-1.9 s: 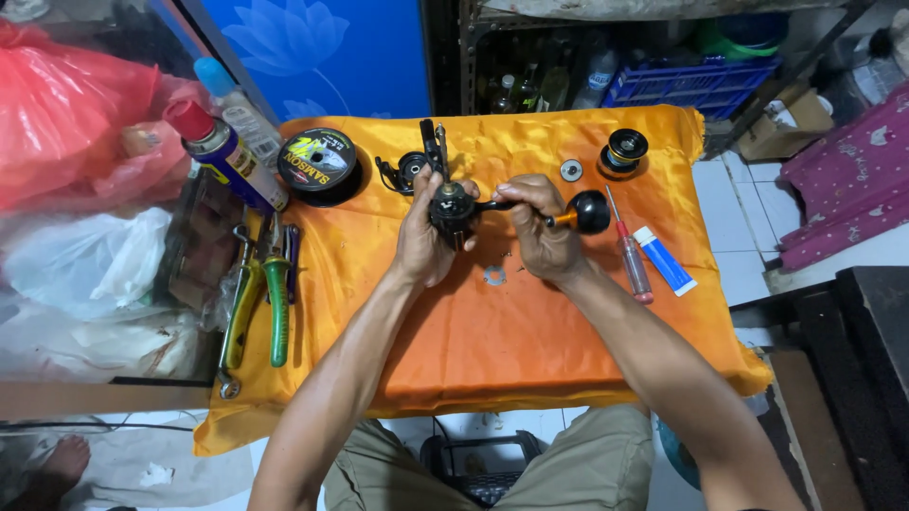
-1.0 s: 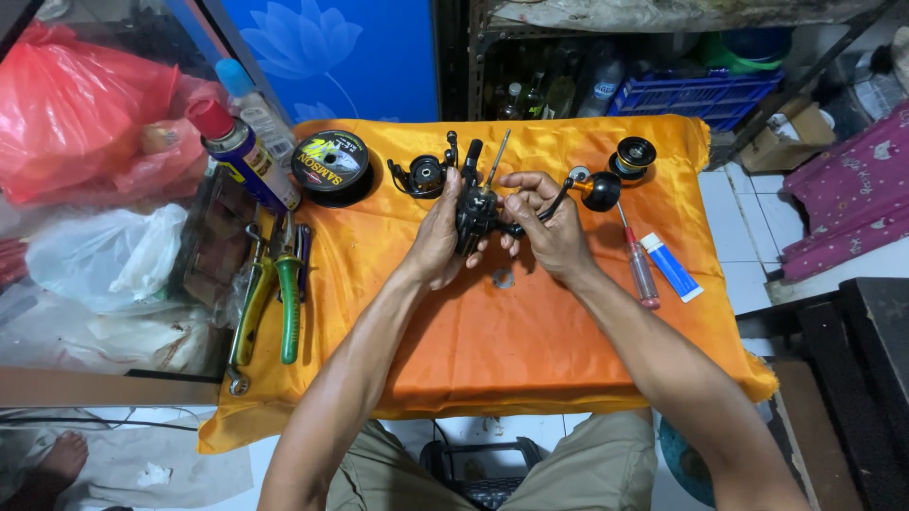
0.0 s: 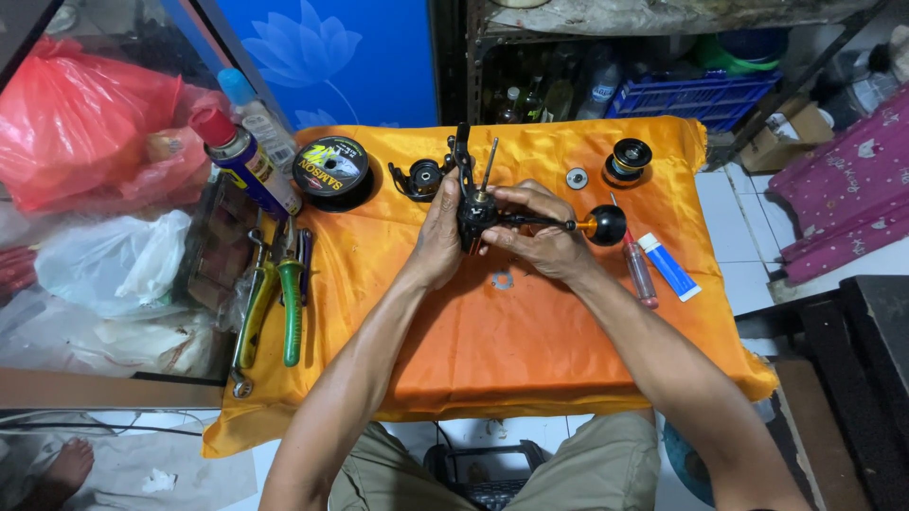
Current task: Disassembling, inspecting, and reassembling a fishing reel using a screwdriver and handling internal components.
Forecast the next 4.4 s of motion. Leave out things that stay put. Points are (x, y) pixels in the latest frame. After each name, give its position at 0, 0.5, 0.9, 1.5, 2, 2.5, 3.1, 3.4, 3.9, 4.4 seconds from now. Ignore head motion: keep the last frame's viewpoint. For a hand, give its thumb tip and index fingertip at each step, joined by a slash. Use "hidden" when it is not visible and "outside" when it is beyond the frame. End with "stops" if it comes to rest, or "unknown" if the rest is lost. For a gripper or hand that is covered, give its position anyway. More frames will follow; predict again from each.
black fishing reel body: (477, 213) (480, 216) (493, 209) (495, 213) stops
reel crank handle with black ball knob: (571, 224) (572, 236) (587, 218) (587, 203) (583, 205) (583, 211) (583, 220) (580, 229) (580, 228) (587, 231)
left hand: (444, 182)/(468, 162) (445, 185)/(463, 164) (468, 187)/(486, 175) (480, 203)/(487, 190) (480, 213)/(488, 206) (486, 220)/(487, 208) (485, 227)/(483, 205) (487, 228)/(487, 207) (487, 227)/(489, 206) (482, 222)/(478, 193)
right hand: (483, 233)/(491, 189) (483, 237)/(491, 190) (493, 228)/(499, 200) stops

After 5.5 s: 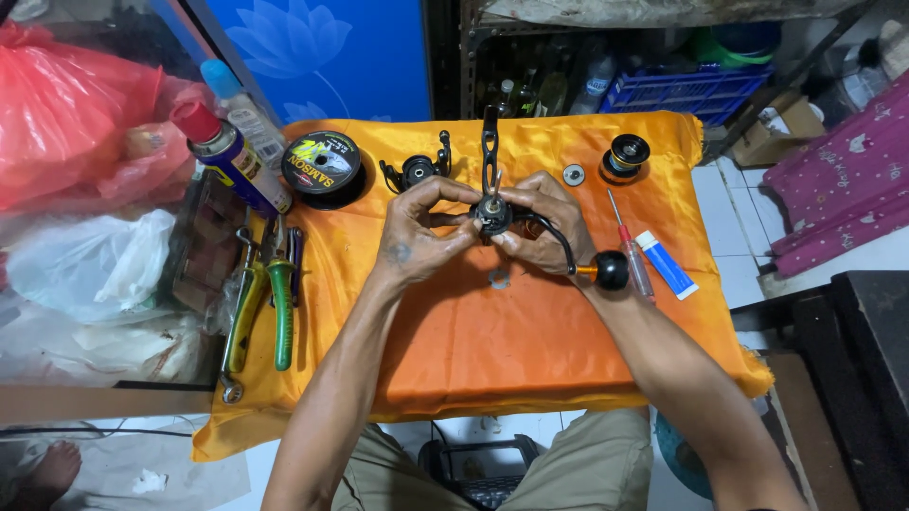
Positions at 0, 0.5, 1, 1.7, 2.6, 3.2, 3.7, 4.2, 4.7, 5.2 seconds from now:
black fishing reel body: (491, 216) (494, 215) (496, 214) (502, 203) (501, 205) (485, 214) (471, 212) (477, 202) stops
reel crank handle with black ball knob: (570, 260) (566, 267) (563, 272) (553, 277) (546, 280) (540, 288) (525, 277) (536, 264) (557, 247) (569, 226)
left hand: (482, 225)/(479, 197) (489, 226)/(483, 199) (490, 226)/(484, 200) (492, 222)/(485, 208) (492, 224)/(483, 212) (467, 233)/(492, 171) (449, 209)/(463, 163) (454, 190)/(477, 166) (457, 192)/(489, 175) (466, 192)/(491, 183)
right hand: (496, 236)/(499, 192) (498, 236)/(504, 195) (497, 236)/(504, 192) (501, 224)/(520, 181) (501, 225)/(518, 185) (484, 240)/(502, 194) (469, 238)/(483, 188) (479, 224)/(493, 177) (484, 212)/(495, 179) (496, 201)/(498, 177)

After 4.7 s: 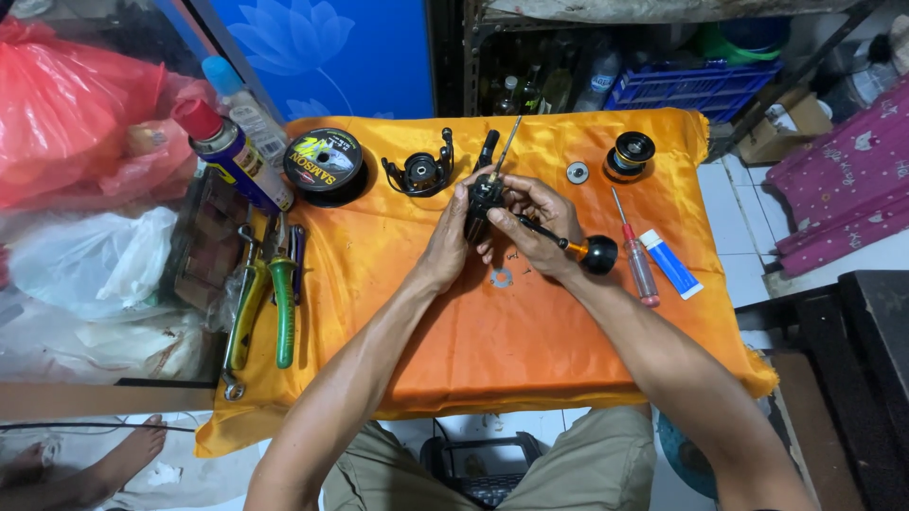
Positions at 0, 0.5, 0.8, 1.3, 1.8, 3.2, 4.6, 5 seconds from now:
black fishing reel body: (484, 199) (486, 197) (487, 196) (479, 202) (457, 214) (466, 206) (460, 226) (462, 218)
reel crank handle with black ball knob: (562, 244) (576, 224) (574, 231) (533, 270) (511, 286) (529, 170) (532, 178) (533, 180)
left hand: (462, 189)/(494, 171) (471, 189)/(497, 180) (470, 190)/(495, 169) (440, 188)/(487, 166) (412, 195)/(480, 167) (442, 189)/(481, 161) (498, 241)/(480, 211) (464, 193)/(475, 203)
right hand: (489, 209)/(500, 175) (502, 198)/(503, 174) (500, 202)/(506, 174) (478, 226)/(498, 176) (476, 238)/(488, 188) (517, 181)/(500, 177) (530, 175)/(508, 177) (502, 214)/(507, 179)

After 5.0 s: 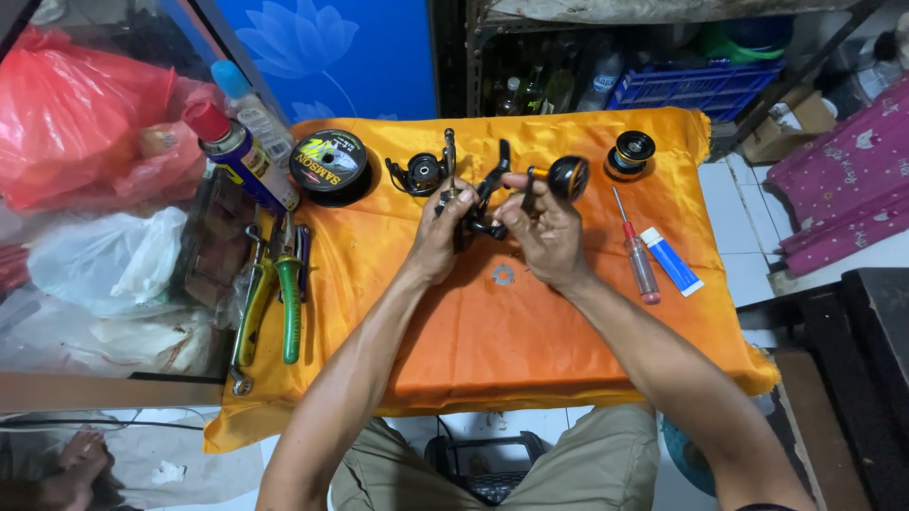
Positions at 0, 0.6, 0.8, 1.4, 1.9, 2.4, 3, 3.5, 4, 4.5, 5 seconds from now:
black fishing reel body: (464, 216) (457, 235) (460, 251) (484, 242) (545, 219) (534, 235) (564, 217) (563, 211) (553, 213) (534, 228) (542, 224)
reel crank handle with black ball knob: (534, 177) (371, 215) (366, 224) (399, 210) (477, 166) (458, 184) (470, 240) (478, 242) (485, 227) (462, 215) (447, 206)
left hand: (466, 191)/(477, 201) (452, 189)/(481, 216) (467, 212)/(487, 241) (442, 181)/(517, 204) (442, 181)/(491, 162) (435, 166)/(468, 160) (470, 207)/(473, 217) (499, 237)/(484, 257) (525, 212)/(502, 224) (485, 174)/(466, 196) (452, 164)/(446, 189)
right hand: (504, 211)/(509, 177) (561, 199)/(528, 143) (510, 201)/(484, 181) (495, 218)/(477, 222) (560, 182)/(539, 188) (540, 189)/(527, 203) (589, 159)/(570, 178) (586, 163)/(568, 177) (566, 168)/(544, 184) (534, 186)/(524, 197) (541, 173)/(531, 190)

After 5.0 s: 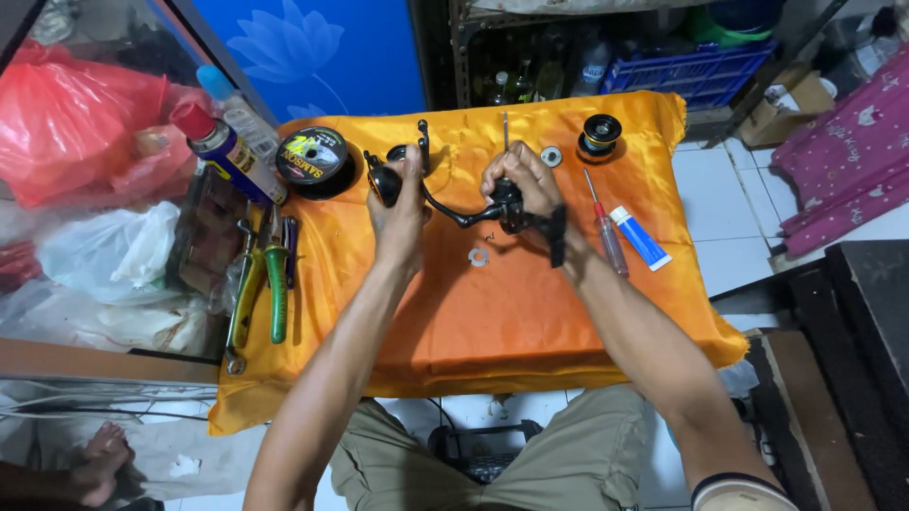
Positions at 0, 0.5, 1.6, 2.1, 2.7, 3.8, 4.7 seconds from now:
black fishing reel body: (510, 206) (526, 203) (518, 200) (503, 212) (515, 202) (492, 225) (510, 216)
reel crank handle with black ball knob: (418, 192) (434, 229) (447, 233) (421, 216) (460, 264) (428, 243) (455, 251)
left hand: (418, 151)/(417, 176) (432, 207)/(434, 229) (488, 238)/(460, 244) (437, 175)/(435, 200) (467, 259)/(477, 247) (417, 249)/(410, 241) (472, 272)/(465, 260)
right hand: (506, 156)/(498, 173) (533, 150)/(518, 167) (535, 151)/(520, 166) (502, 164)/(494, 180) (521, 151)/(507, 168) (477, 182)/(473, 199) (509, 167)/(499, 186)

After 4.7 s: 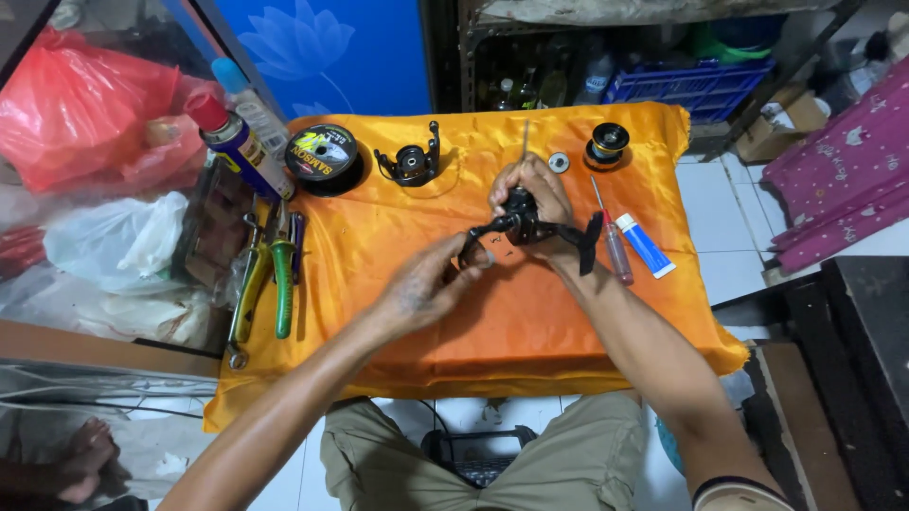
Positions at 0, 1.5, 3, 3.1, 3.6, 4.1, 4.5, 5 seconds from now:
black fishing reel body: (521, 216) (518, 207) (475, 188) (478, 192) (472, 193) (465, 197) (464, 194) (452, 198)
reel crank handle with black ball knob: (466, 250) (391, 228) stops
red-handled screwdriver: (612, 231) (612, 231) (609, 218) (610, 229) (619, 228) (613, 229) (570, 257) (523, 243)
left hand: (483, 271)/(476, 259) (442, 222)/(446, 171) (442, 159)/(483, 161) (444, 162)/(484, 161) (438, 166)/(482, 161) (437, 165)/(485, 165) (421, 157)/(471, 158) (424, 161)/(476, 157)
right hand: (522, 168)/(511, 186) (523, 162)/(509, 178) (591, 224)/(605, 216) (594, 249)/(613, 240) (612, 255)/(623, 234) (630, 259)/(625, 237) (570, 275)/(579, 255) (532, 257)/(532, 245)

